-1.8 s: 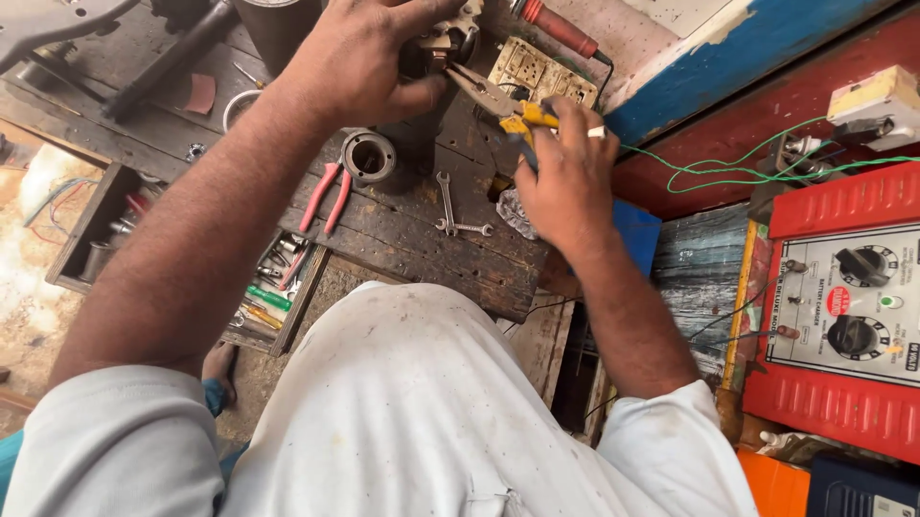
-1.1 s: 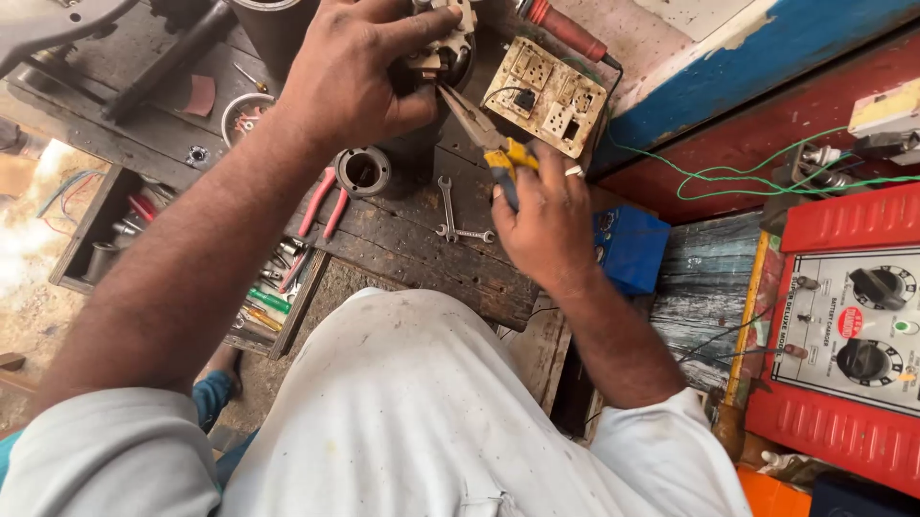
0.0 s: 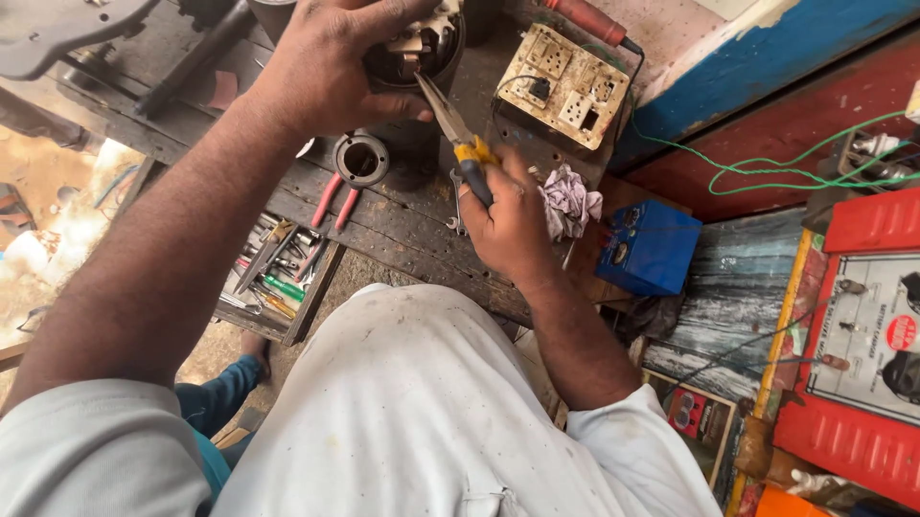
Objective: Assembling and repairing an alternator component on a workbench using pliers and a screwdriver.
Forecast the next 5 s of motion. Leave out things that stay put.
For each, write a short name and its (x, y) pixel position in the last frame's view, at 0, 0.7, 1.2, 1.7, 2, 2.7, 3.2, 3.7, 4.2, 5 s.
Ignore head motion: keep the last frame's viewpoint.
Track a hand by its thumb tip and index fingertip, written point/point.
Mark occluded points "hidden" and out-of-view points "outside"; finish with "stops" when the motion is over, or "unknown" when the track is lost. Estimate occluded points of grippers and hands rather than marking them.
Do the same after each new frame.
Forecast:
yellow-handled long-nose pliers: (464, 145) (468, 177) (489, 204) (468, 175) (471, 173) (504, 138) (502, 121) (498, 125) (500, 116) (494, 133)
dark cylindrical motor assembly with metal brush plate: (411, 86) (405, 81) (408, 62) (421, 56) (432, 61) (410, 77) (409, 85) (411, 84) (413, 83) (421, 91)
left hand: (419, 117)/outside (399, 117)/(418, 11) (418, 115)/outside (439, 114)/outside (438, 118)/outside (422, 113)/outside (431, 122)/outside (434, 120)/outside (435, 118)/outside (431, 131)/outside
right hand: (464, 187)/(471, 173) (467, 224)/(458, 204) (474, 241)/(471, 243) (447, 215)/(457, 218) (451, 213)/(463, 219) (501, 179)/(522, 150) (511, 158)/(526, 116) (497, 164)/(514, 130) (510, 154)/(520, 129) (507, 174)/(513, 156)

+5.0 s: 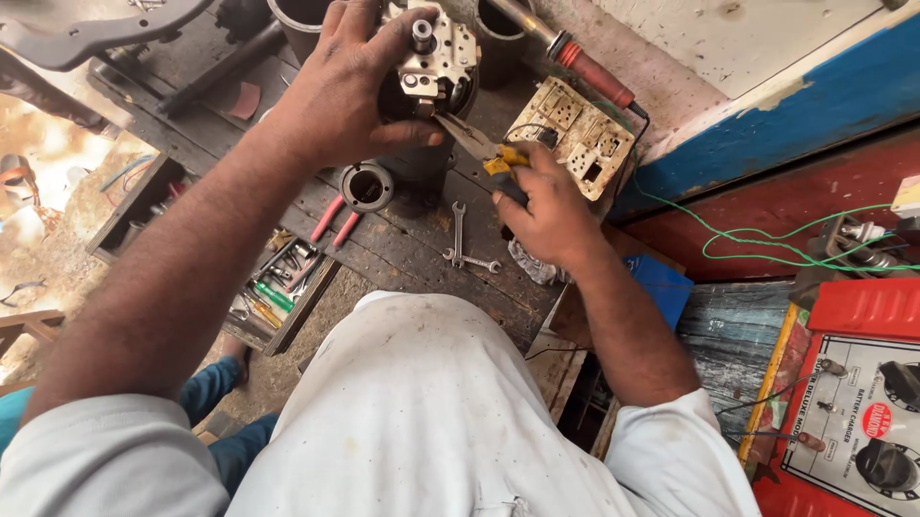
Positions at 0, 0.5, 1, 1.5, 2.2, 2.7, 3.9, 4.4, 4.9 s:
yellow-handled long-nose pliers: (492, 155) (480, 177) (480, 184) (478, 176) (472, 194) (456, 201) (452, 196) (460, 196) (461, 196)
dark cylindrical motor assembly with metal brush plate: (424, 106) (419, 105) (427, 101) (428, 106) (441, 111) (427, 117) (432, 130) (439, 120) (438, 109)
left hand: (430, 146)/(430, 11) (433, 151)/(432, 4) (447, 147)/(444, 5) (449, 147)/(445, 20) (427, 129)/(441, 34) (426, 131)/(417, 45) (407, 159)/(427, 57) (419, 144)/(435, 47) (422, 124)/(441, 39)
right hand: (500, 196)/(508, 179) (473, 215)/(490, 199) (462, 206)/(475, 209) (461, 193)/(472, 196) (470, 233)/(463, 220) (483, 225)/(473, 249) (458, 233)/(468, 202) (453, 235)/(470, 225) (439, 229)/(458, 239)

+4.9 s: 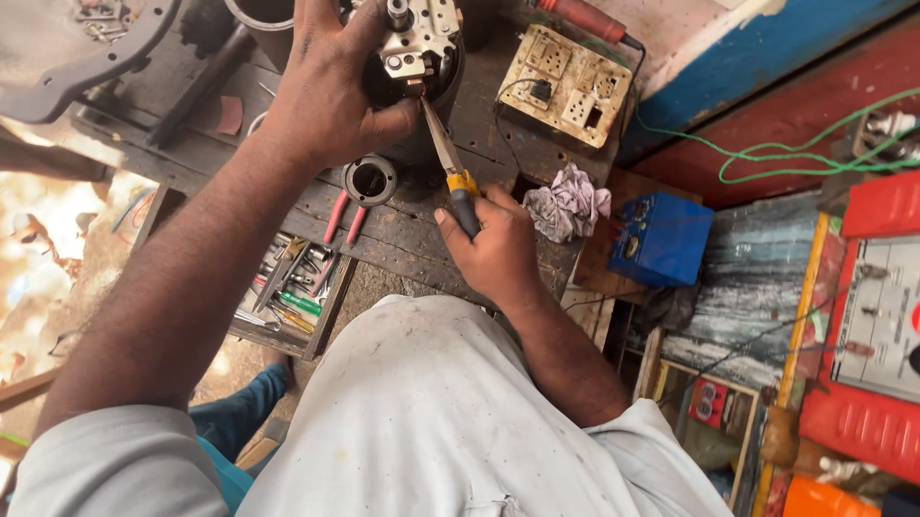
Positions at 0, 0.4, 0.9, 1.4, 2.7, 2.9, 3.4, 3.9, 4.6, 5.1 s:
yellow-handled long-nose pliers: (456, 174) (447, 171) (468, 159) (473, 137) (480, 131) (468, 140) (459, 142) (479, 148) (494, 146) (484, 158)
dark cylindrical motor assembly with metal brush plate: (411, 86) (413, 78) (409, 79) (399, 88) (397, 99) (394, 92) (407, 98) (406, 101) (420, 100) (410, 104)
left hand: (398, 106)/(397, 9) (398, 97)/(388, 2) (392, 101)/outside (415, 127)/(381, 10) (422, 132)/(384, 19) (425, 138)/(380, 17) (440, 135)/(396, 9) (437, 140)/(396, 6) (446, 139)/(410, 15) (435, 156)/(399, 22)
right hand: (440, 213)/(462, 220) (439, 212)/(454, 235) (458, 198)/(478, 182) (473, 173)/(490, 158) (480, 158)/(493, 123) (469, 170)/(480, 141) (451, 178)/(468, 160) (483, 182)/(493, 162) (495, 180)/(499, 175) (491, 194)/(494, 184)

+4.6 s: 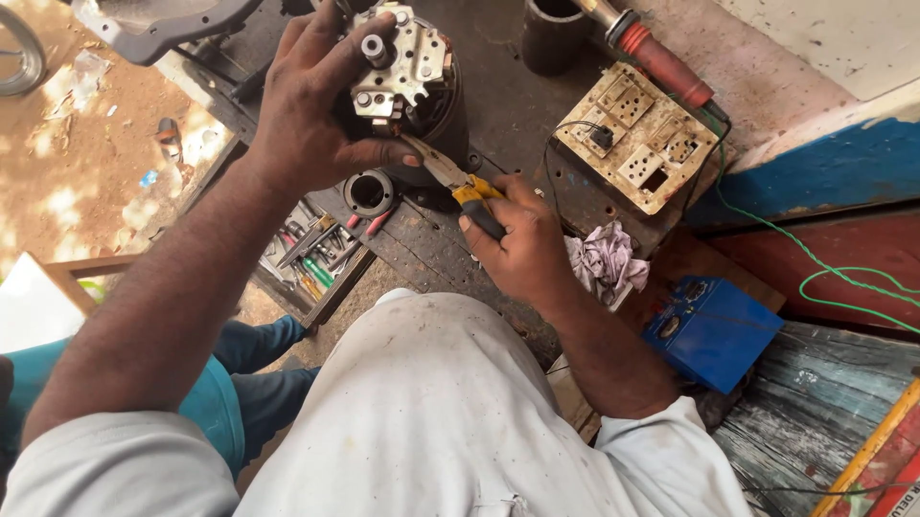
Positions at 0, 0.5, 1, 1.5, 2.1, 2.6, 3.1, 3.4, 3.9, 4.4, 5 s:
yellow-handled long-nose pliers: (464, 187) (456, 196) (457, 184) (427, 197) (484, 291) (488, 292) (472, 298) (484, 273) stops
small thin screwdriver: (304, 63) (304, 63) (304, 63) (304, 63) (304, 63) (304, 63) (304, 63) (304, 63) (304, 63) (357, 30) hidden
dark cylindrical motor assembly with metal brush plate: (410, 115) (403, 116) (394, 114) (383, 113) (393, 115) (384, 68) stops
left hand: (410, 167)/(381, 26) (400, 180)/(374, 31) (403, 168)/(374, 22) (398, 167)/(373, 20) (376, 126)/(354, 38) unknown
right hand: (461, 223)/(474, 216) (458, 235)/(470, 224) (464, 227)/(481, 204) (435, 231)/(449, 234) (493, 320)/(507, 315) (493, 317)/(511, 299) (482, 319)/(509, 303) (488, 321)/(514, 312) (491, 349)/(519, 342) (508, 385)/(524, 387) (497, 390)/(512, 393)

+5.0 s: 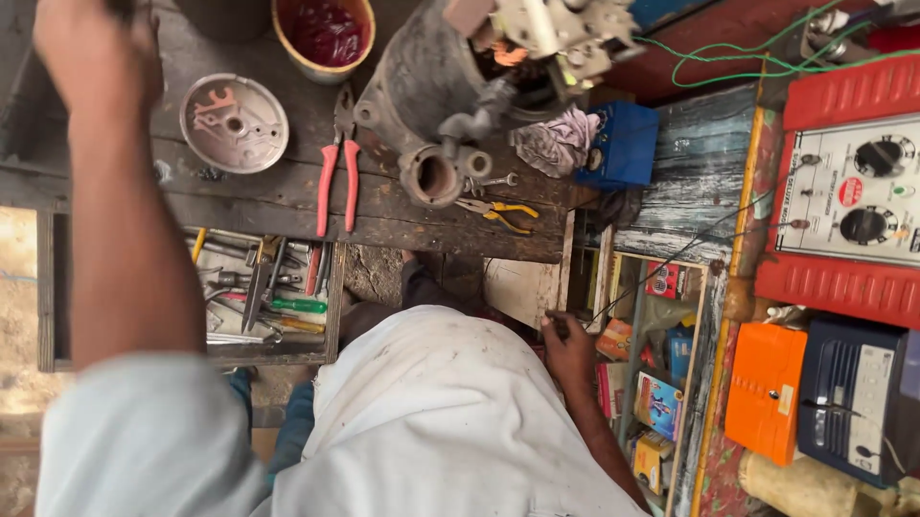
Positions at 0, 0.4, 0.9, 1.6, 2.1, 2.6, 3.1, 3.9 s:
small thin screwdriver: hidden hidden hidden (547, 195) (555, 156) (520, 152) (526, 141) (536, 155)
crumpled pale pink rag: (555, 142) (555, 142) (526, 165) (521, 194) (574, 204) stops
dark cylindrical motor assembly with metal brush plate: (467, 72) (467, 72) (467, 72) (467, 72) (467, 72) (467, 72) (449, 123) (451, 127)
left hand: (140, 38)/(132, 28) (445, 249)/(442, 226) (524, 192)/(514, 184) (529, 226)/(535, 201) (560, 213)/(563, 179) (479, 190)/(478, 50) (467, 160)/(500, 51) (470, 160)/(496, 54)
right hand: (542, 318)/(548, 312) (551, 183)/(567, 160) (558, 184)/(552, 164) (536, 189)/(519, 188) (553, 165)/(533, 171) (504, 151)/(509, 142) (500, 138)/(511, 126) (512, 142)/(518, 138)

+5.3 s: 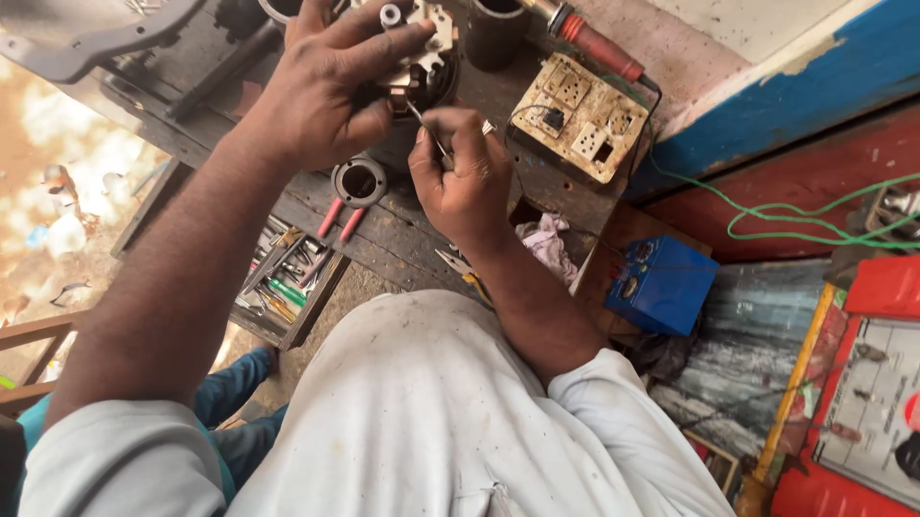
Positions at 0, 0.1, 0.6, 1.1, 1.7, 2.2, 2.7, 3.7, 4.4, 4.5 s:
small thin screwdriver: (428, 131) (426, 133) (442, 120) (422, 126) (427, 119) (429, 107) (426, 118) hidden (467, 162) (445, 161)
dark cylindrical motor assembly with metal brush plate: (401, 95) (402, 94) (400, 84) (393, 91) (400, 89) (396, 88) (396, 89) (390, 96) (375, 122) (333, 108)
left hand: (372, 115)/(420, 35) (376, 112)/(418, 31) (379, 104)/(405, 28) (372, 107)/(403, 35) (379, 113)/(407, 34) (384, 111)/(412, 32) (384, 114)/(408, 40) (380, 193)/(307, 128) (375, 221)/(324, 148) (333, 191)/(286, 115)
right hand: (420, 132)/(431, 124) (419, 131)/(434, 110) (443, 126)/(459, 107) (427, 120)/(433, 111) (431, 125)/(433, 117) (433, 113)/(439, 109) (425, 114)/(433, 108) outside (461, 172)/(472, 144) (444, 181)/(462, 158)

